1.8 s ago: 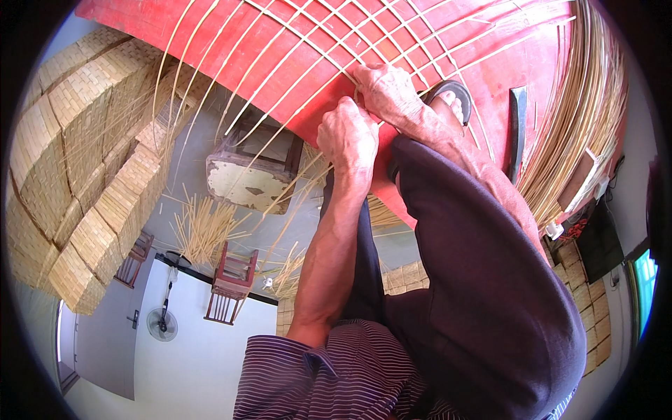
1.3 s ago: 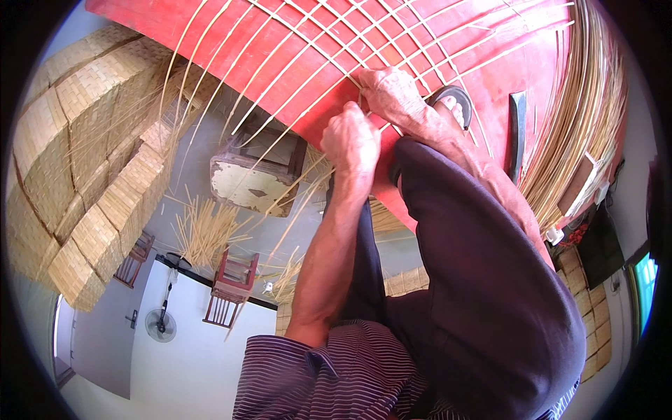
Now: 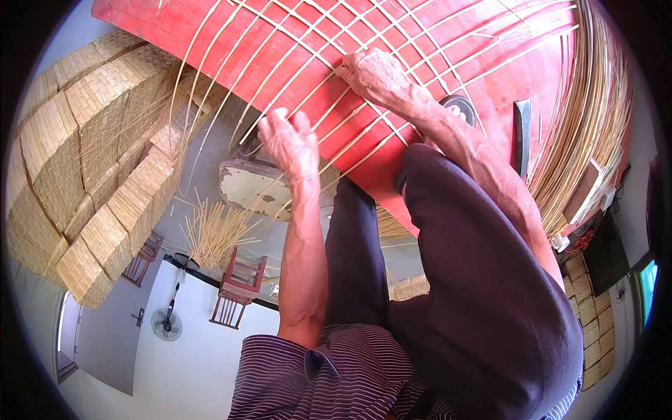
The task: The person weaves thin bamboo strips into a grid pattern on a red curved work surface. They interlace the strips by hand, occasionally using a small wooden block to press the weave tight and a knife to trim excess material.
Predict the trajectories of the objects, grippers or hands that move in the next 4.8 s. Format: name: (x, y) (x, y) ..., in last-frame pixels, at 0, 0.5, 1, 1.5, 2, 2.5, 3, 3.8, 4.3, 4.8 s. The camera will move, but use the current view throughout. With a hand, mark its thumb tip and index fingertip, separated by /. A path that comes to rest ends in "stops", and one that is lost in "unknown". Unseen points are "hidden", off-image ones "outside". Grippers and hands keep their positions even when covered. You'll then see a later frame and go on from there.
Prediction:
whitish rectangular block: (583, 191) (583, 191) (583, 191) (583, 191) (583, 191) (586, 193) (585, 159) (334, 15) (331, 24) (337, 30)
long thin bamboo strip: (336, 70) (330, 76) (336, 72) (400, 38) stops
left hand: (304, 114)/(287, 112) (326, 93)/(321, 95) (333, 88)/(330, 89) (288, 121)/(279, 111) (340, 116)/(335, 110) (363, 117)/(354, 107) (361, 114)/(354, 103) (375, 102)/(361, 86) (373, 104)/(360, 88) (383, 116)/(376, 109)
right hand: (338, 74)/(354, 72) (337, 70)/(354, 73) (338, 71)/(350, 73) (489, 110)/(493, 114) (579, 196)/(588, 201) (584, 199)/(589, 202) (587, 175)/(595, 167) (335, 17)/(352, 3) (322, 29)/(354, 1) (512, 214)/(517, 214)

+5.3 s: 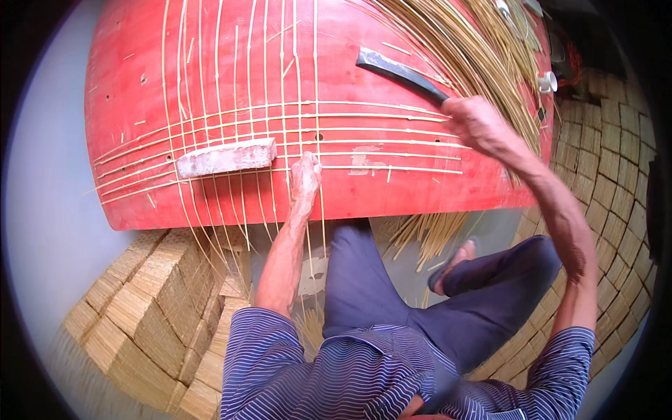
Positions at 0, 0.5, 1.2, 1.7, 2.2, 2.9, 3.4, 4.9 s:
left hand: (318, 163)/(312, 164) (316, 168)/(310, 168) (313, 168)/(308, 167) (312, 168)/(308, 167) (313, 157)/(307, 167) (315, 156)/(309, 168) (315, 157)/(310, 166) (310, 142)/(304, 148)
right hand: (446, 123)/(454, 122) (366, 171)/(365, 163) (336, 174)/(341, 177) (318, 174)/(323, 179) (347, 158)/(351, 157) (336, 157)/(341, 159) (320, 164)/(324, 167) (319, 149)/(320, 150)

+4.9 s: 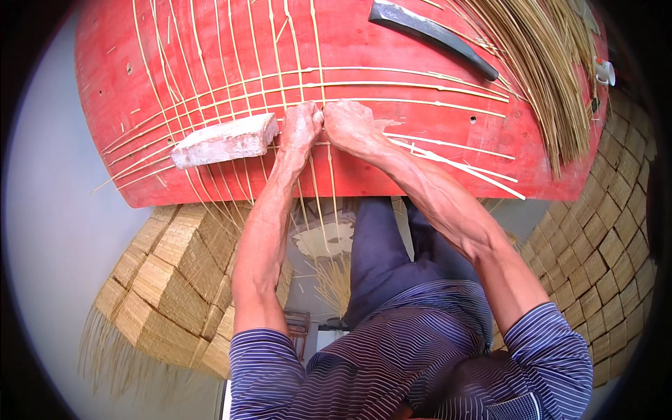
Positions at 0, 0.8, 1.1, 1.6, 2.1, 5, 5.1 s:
thin bamboo strip: (296, 117) (300, 116) (314, 120) stops
thin bamboo strip: (281, 105) (281, 105) (281, 105) (301, 101) (298, 101) (313, 108) (313, 108)
left hand: (320, 111)/(314, 117) (317, 111)/(313, 120) (319, 97)/(311, 105) (320, 98)/(310, 104) (319, 100)/(311, 103) (321, 71)/(315, 87) (322, 71)/(314, 87)
right hand: (327, 123)/(329, 123) (329, 120)/(332, 120) (358, 102)/(360, 99) (352, 104)/(353, 102) (326, 103)/(328, 102) (354, 71)/(356, 68) (353, 70)/(355, 69)

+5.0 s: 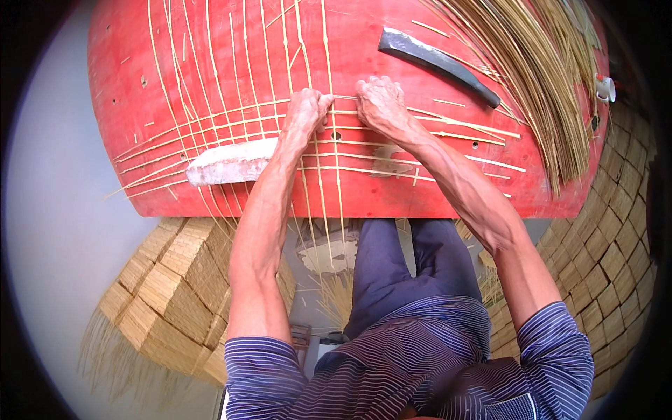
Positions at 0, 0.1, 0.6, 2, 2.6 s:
thin bamboo strip: (302, 100) (303, 99) (306, 102) (358, 100) (358, 100)
left hand: (331, 96)/(325, 112) (332, 97)/(324, 111) (324, 97)/(320, 114) outside outside
right hand: (363, 98)/(364, 95) (362, 97)/(364, 96) (335, 102)/(340, 102) (519, 119)/(520, 117) (521, 111)/(522, 109)

